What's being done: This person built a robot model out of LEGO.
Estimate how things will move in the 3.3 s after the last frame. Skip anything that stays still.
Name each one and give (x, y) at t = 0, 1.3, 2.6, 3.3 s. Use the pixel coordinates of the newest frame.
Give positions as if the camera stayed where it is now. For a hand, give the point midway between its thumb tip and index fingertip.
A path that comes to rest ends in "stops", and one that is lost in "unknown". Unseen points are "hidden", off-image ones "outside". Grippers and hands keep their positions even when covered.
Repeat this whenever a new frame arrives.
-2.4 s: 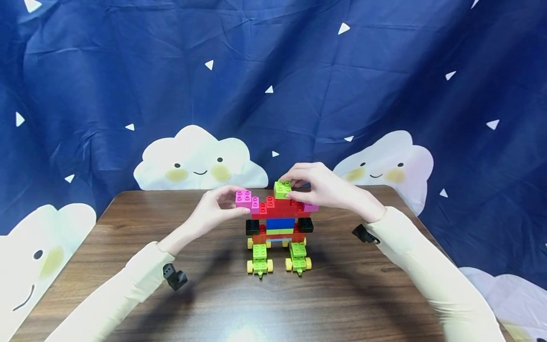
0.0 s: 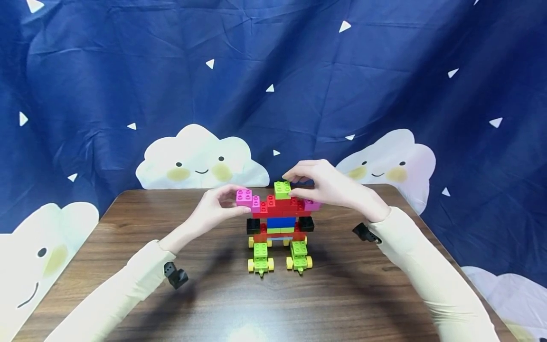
lime green LEGO car base with blue wheels: hidden (384, 220) (375, 205) (332, 168)
right hand: (294, 188) (378, 198) (377, 203) (337, 168)

